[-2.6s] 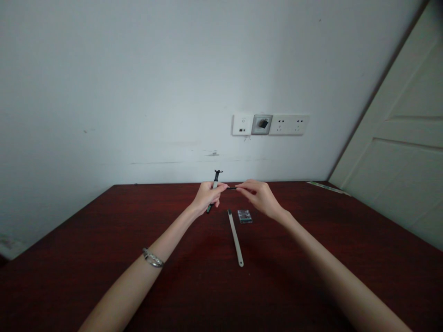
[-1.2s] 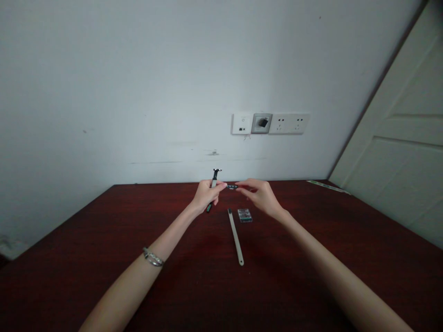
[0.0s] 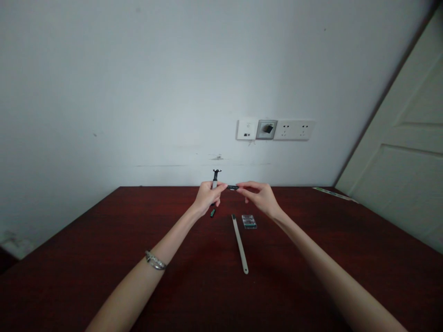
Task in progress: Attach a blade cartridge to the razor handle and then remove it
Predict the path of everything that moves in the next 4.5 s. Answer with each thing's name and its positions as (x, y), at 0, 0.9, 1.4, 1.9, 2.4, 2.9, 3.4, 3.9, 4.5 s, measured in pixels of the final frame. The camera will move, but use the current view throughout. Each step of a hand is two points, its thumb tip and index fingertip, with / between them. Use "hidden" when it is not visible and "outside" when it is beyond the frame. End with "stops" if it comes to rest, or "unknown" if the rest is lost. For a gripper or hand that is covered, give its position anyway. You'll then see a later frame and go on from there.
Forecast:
grey and black razor handle: (215, 184) (219, 186) (228, 192) (235, 192) stops
left hand: (229, 184)/(226, 188) (220, 178)/(225, 183) (232, 194)/(233, 199) (237, 195)/(238, 210) (235, 192)/(237, 206) (236, 193)/(238, 206) unknown

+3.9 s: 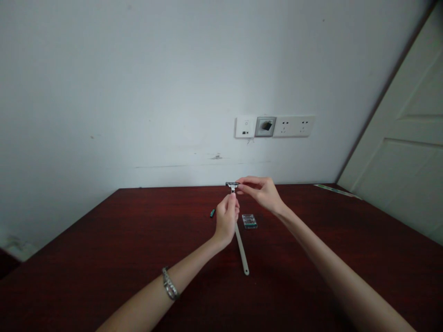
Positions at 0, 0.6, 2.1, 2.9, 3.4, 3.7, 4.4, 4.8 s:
grey and black razor handle: (233, 192) (233, 192) (232, 191) (228, 199) (229, 198) (232, 200) (234, 203) (228, 218)
black and green blade cartridge: (232, 184) (232, 184) (230, 183) (226, 177) (229, 177) (232, 180) (232, 179) (227, 201)
left hand: (234, 193)/(237, 207) (234, 195)/(237, 207) (233, 194)/(237, 205) (231, 190)/(235, 194) (236, 192)/(235, 193) (237, 195)/(234, 194) (240, 197)/(234, 196) (194, 176)/(205, 185)
right hand: (238, 187)/(236, 184) (239, 187)/(235, 186) (238, 188)/(233, 182) (249, 194)/(245, 192) (233, 213)/(232, 214) (228, 217)/(233, 223) (233, 215)/(238, 221) (228, 231)/(235, 242)

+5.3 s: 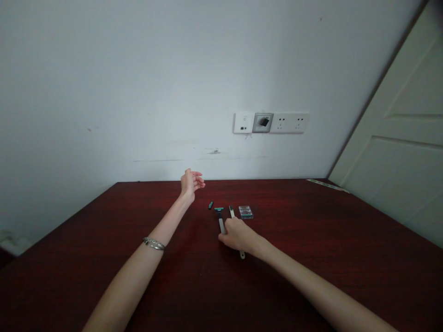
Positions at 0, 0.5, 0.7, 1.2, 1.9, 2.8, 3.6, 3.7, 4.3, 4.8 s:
black and green blade cartridge: (210, 206) (210, 206) (210, 206) (210, 206) (210, 206) (210, 204) (232, 190) stops
left hand: (191, 170)/(200, 174) (197, 172)/(205, 176) (200, 172)/(207, 176) (210, 178)/(213, 182) (201, 202)/(209, 198) (209, 208)/(216, 200) (229, 195)/(239, 181) (229, 195)/(239, 181) (231, 196)/(243, 178) (230, 199)/(242, 175)
right hand: (223, 235)/(225, 237) (224, 233)/(228, 231) (223, 232)/(228, 231) (222, 230)/(228, 231) (247, 189)/(255, 201) (248, 189)/(253, 199) (243, 189)/(241, 193) (242, 189)/(240, 192) (236, 191)/(236, 192) (238, 191)/(237, 191)

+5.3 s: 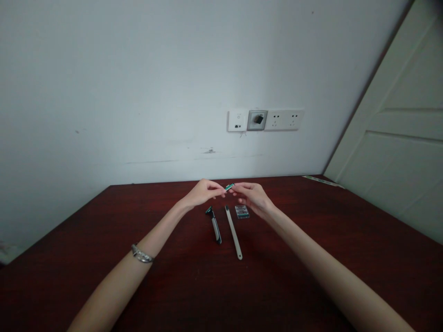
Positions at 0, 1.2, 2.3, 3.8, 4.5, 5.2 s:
black and green blade cartridge: (229, 187) (227, 195) (242, 209) (241, 212) stops
left hand: (225, 192)/(227, 196) (223, 196)/(223, 202) (217, 190)/(218, 196) stops
right hand: (233, 187)/(231, 188) (233, 199)/(230, 197) (248, 211)/(248, 211) (247, 208)/(247, 210) (243, 210)/(244, 212) (243, 208)/(244, 211)

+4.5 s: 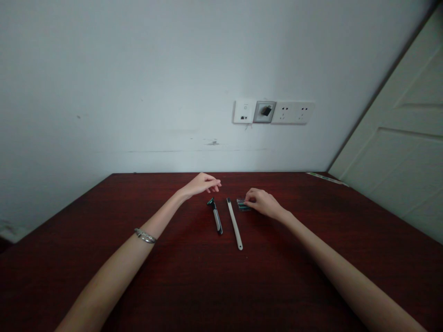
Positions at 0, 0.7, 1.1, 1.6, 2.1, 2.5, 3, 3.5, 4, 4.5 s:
left hand: (221, 181)/(221, 187) (221, 182)/(221, 187) (220, 182)/(221, 187) (220, 183)/(221, 188) (220, 183)/(221, 188) (220, 183)/(221, 188) (220, 183)/(221, 188) (216, 181)/(218, 185) (198, 189)/(199, 192) (190, 197)/(193, 198)
right hand: (246, 202)/(247, 204) (246, 200)/(247, 203) (251, 196)/(250, 198) (245, 203)/(241, 203) (244, 204)/(241, 204) (243, 203)/(241, 205) (244, 202)/(242, 205) (248, 194)/(246, 196) (246, 192)/(247, 200) (218, 221)/(225, 226)

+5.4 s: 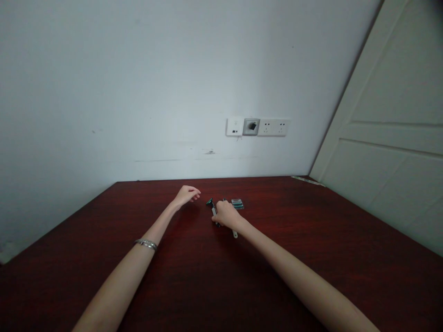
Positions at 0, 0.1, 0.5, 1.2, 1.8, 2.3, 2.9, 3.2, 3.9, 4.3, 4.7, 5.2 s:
grey and black razor handle: (214, 213) (214, 213) (250, 191) (283, 202) (283, 202) stops
black and green blade cartridge: (209, 202) (210, 201) (245, 180) (276, 192) stops
long white cleaning brush: (234, 231) (234, 231) (234, 231) (231, 218) (231, 219) (232, 204) (250, 185) (254, 188) (271, 183) (298, 200) (293, 205) (292, 204)
left hand: (199, 193)/(201, 195) (199, 193)/(201, 195) (212, 195)/(213, 198) (234, 210)/(230, 214) (235, 214)/(230, 215) (237, 201)/(233, 207) (257, 185)/(252, 190) (262, 184)/(259, 191) (273, 184)/(270, 191) (253, 189)/(250, 190) (248, 196)/(245, 192) (237, 205)/(236, 195)
right hand: (214, 220)/(217, 214) (213, 219)/(217, 213) (252, 196)/(254, 198) (285, 206)/(287, 208) (285, 205)/(288, 209) (266, 205)/(262, 206) (253, 205)/(254, 206) (264, 203)/(263, 203) (286, 195)/(283, 197) (310, 209)/(308, 213) (303, 211)/(303, 215) (295, 204)/(295, 208)

